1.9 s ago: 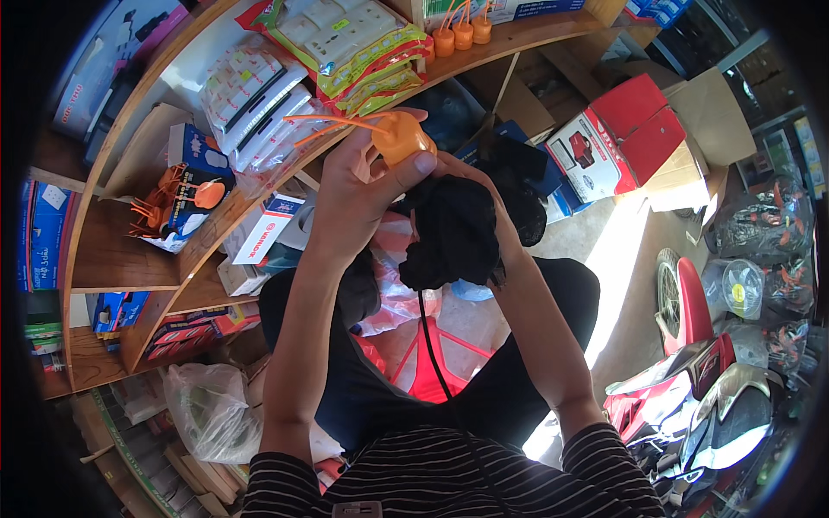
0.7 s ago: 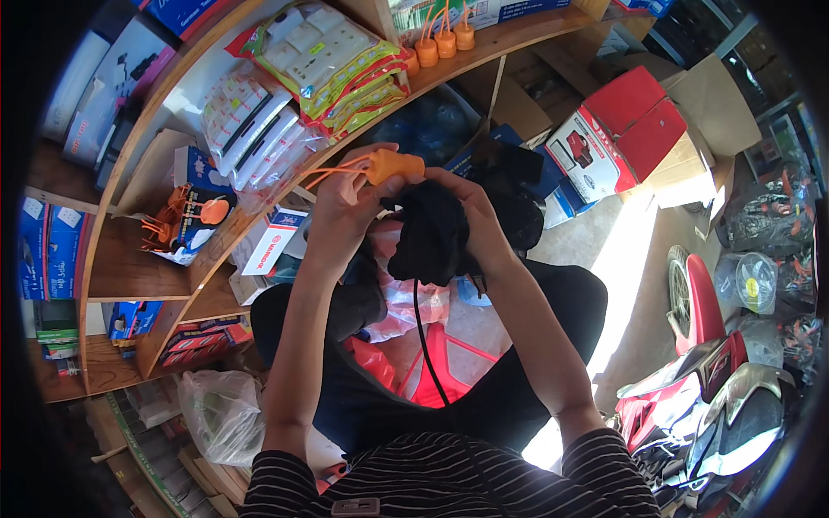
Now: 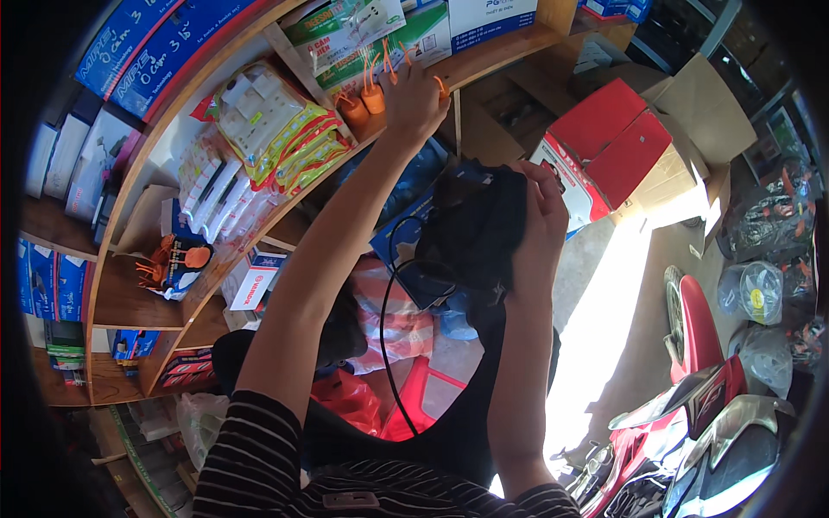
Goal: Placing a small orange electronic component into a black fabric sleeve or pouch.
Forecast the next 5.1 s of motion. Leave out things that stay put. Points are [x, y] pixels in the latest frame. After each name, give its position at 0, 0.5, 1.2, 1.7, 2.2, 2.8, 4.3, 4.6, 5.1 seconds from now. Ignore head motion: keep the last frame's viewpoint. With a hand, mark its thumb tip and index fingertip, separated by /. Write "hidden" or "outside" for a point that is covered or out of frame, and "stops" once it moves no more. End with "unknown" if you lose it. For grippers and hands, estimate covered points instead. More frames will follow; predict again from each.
orange lamp socket with wires: [440, 88] [438, 63] [436, 60] [433, 60] stops
orange lamp socket with wires: hidden hidden hidden hidden hidden hidden [320, 283] [298, 276] [312, 262]
black cloth: [486, 227] [490, 217] [476, 217] [506, 220] [564, 208] [536, 192] [376, 234] [353, 248] [383, 271]
left hand: [450, 98]/[436, 81] [441, 60]/[428, 44] [435, 75]/[429, 64] [438, 77]/[435, 60] [362, 175]/[351, 180] [163, 262]/[155, 259] [346, 224]/[353, 218] [319, 217]/[328, 209] [413, 238]/[424, 217]
right hand: [519, 174]/[511, 170] [515, 170]/[506, 167] [509, 165]/[499, 167] [534, 178]/[515, 166] [562, 195]/[550, 168] [538, 179]/[524, 161] [396, 187]/[389, 207] [384, 198]/[374, 212] [380, 237]/[372, 214]

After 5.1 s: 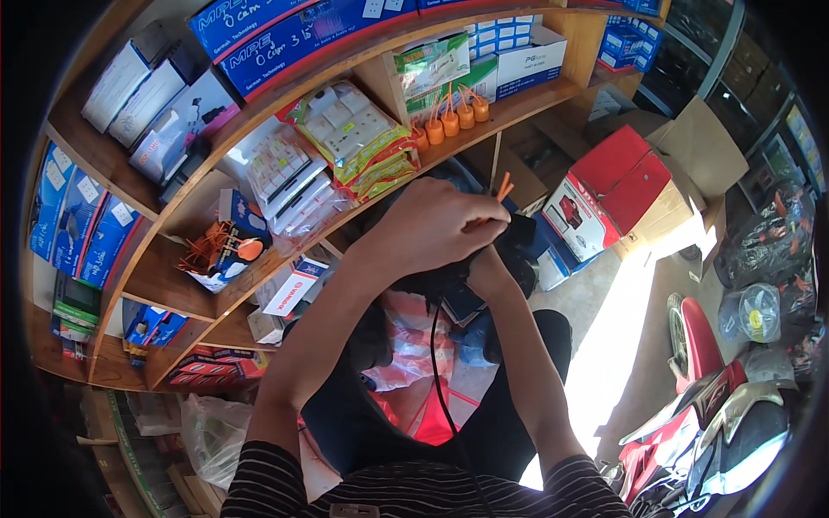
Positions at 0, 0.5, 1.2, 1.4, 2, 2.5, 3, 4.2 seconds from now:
orange lamp socket with wires: [399, 252] [412, 242] [386, 263] [414, 231] [400, 232] [379, 239] [383, 239] [394, 229]
black cloth: [447, 272] [458, 230] [440, 247] [461, 229] [507, 196] [454, 227] [449, 221] [483, 219]
left hand: [494, 233]/[502, 219] [416, 187]/[403, 167] [410, 202]/[403, 185] [391, 201]/[375, 196] [417, 238]/[406, 221] [383, 214]/[399, 234] [397, 219]/[408, 238] [416, 229]/[419, 222]
right hand: [448, 243]/[440, 224] [436, 243]/[423, 216] [419, 254]/[408, 236] [433, 236]/[428, 217] [506, 193]/[503, 178] [442, 256]/[443, 228] [430, 228]/[432, 216] [483, 210]/[475, 190]

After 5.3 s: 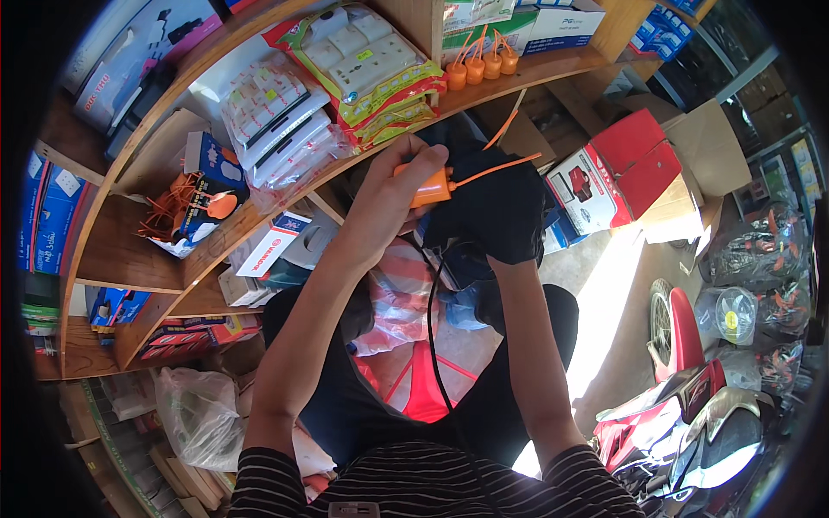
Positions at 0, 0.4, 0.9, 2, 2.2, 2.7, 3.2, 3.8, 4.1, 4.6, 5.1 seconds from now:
orange lamp socket with wires: [425, 185] [414, 178] [425, 170] [431, 189] [442, 189] [436, 169] [440, 171] [461, 182] [457, 172] [478, 178] [464, 161]
black cloth: [490, 201] [508, 183] [486, 194] [497, 206] [503, 199] [556, 175] [495, 186] [510, 194] [528, 189] [516, 201] [518, 202]
left hand: [438, 148]/[430, 170] [432, 147]/[422, 163] [448, 154]/[431, 145] [436, 146]/[449, 185] [447, 149]/[452, 180] [424, 123]/[439, 147] [441, 143]/[447, 152] [450, 156]/[463, 159] [471, 182]/[461, 153] [477, 209]/[478, 165] [474, 196]/[467, 140]
right hand: [455, 187]/[457, 167] [496, 172]/[498, 159] [457, 182]/[453, 166] [463, 192]/[462, 161] [457, 206]/[467, 156] [530, 193]/[533, 166] [452, 205]/[452, 186] [462, 193]/[474, 145] [473, 193]/[483, 147] [479, 203]/[485, 180] [472, 192]/[476, 172]

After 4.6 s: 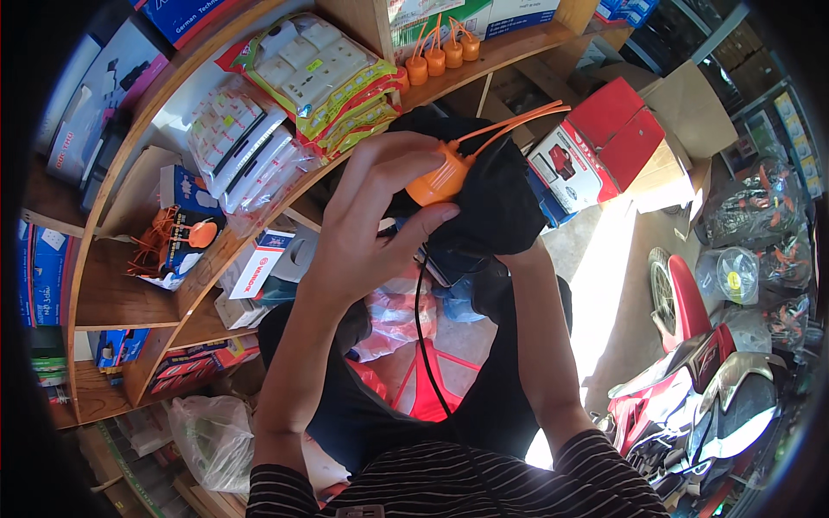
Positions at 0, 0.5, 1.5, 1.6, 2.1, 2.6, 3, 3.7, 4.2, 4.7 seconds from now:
orange lamp socket with wires: [437, 175] [421, 159] [419, 165] [405, 166] [423, 160] [408, 186] [417, 184] [403, 165] [371, 150] [404, 169]
black cloth: [486, 192] [489, 192] [494, 202] [480, 203] [475, 193] [471, 195] [494, 168] [474, 183] [507, 156] [479, 176]
left hand: [442, 207]/[432, 161] [438, 193]/[420, 136] [423, 193]/[415, 144] [418, 195]/[408, 146] [428, 182]/[423, 163] [390, 145]/[414, 169] [415, 158]/[411, 175] [421, 181]/[406, 127] [395, 176]/[362, 116] [402, 182]/[402, 134]
right hand: [448, 199]/[450, 174] [439, 188]/[441, 167] [430, 193]/[434, 172] [431, 197]/[432, 174] [428, 180]/[435, 159] [437, 186]/[438, 166] [462, 180]/[466, 151] [434, 183]/[432, 156] [444, 175]/[453, 147] [439, 182]/[435, 165]

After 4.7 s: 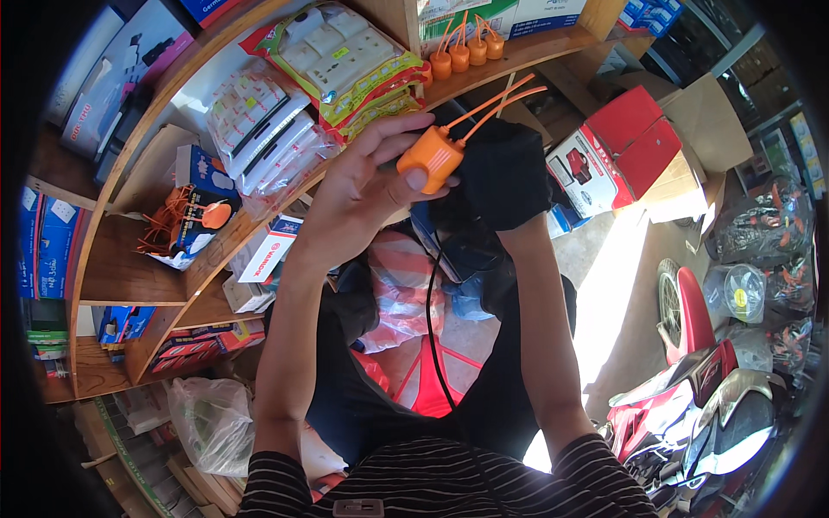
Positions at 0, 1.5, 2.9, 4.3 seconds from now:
orange lamp socket with wires: [430, 159] [266, 137] [418, 142] [435, 164]
black cloth: [503, 172] [520, 192] [459, 188] [484, 185]
left hand: [428, 171]/[429, 125] [230, 119]/[283, 105] [423, 144]/[419, 147] [412, 138]/[446, 204]
right hand: [462, 175]/[460, 159] [501, 178]/[514, 147] [420, 194]/[430, 156] [442, 186]/[442, 173]

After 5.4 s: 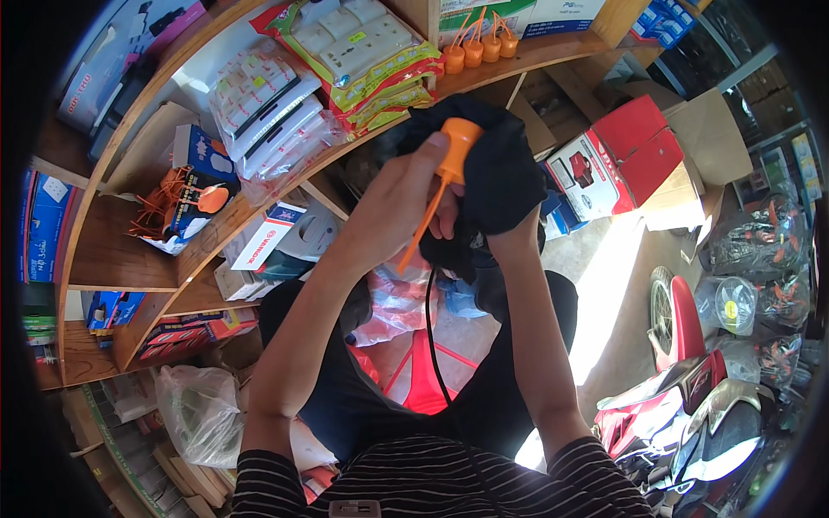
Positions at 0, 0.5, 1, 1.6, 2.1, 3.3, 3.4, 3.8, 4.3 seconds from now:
orange lamp socket with wires: [455, 149] [452, 134] [471, 169] [457, 141] [458, 153] [447, 141] [450, 140] [439, 152] [432, 156]
black cloth: [495, 168] [487, 181] [504, 164] [484, 174] [485, 173] [490, 170] [484, 176] [490, 170] [471, 181]
left hand: [445, 135]/[458, 197] [444, 133]/[456, 186] [460, 148]/[463, 202] [454, 154]/[426, 158] [467, 193]/[447, 168] [451, 148]/[441, 109] [451, 146]/[439, 107] [477, 179]/[452, 108] [422, 123]/[420, 95]
right hand: [457, 166]/[465, 138] [440, 184]/[446, 148] [485, 163]/[491, 139] [474, 147]/[468, 123] [453, 167]/[460, 133] [455, 163]/[462, 129] [446, 164]/[452, 127] [449, 172]/[457, 132] [429, 174]/[433, 152]

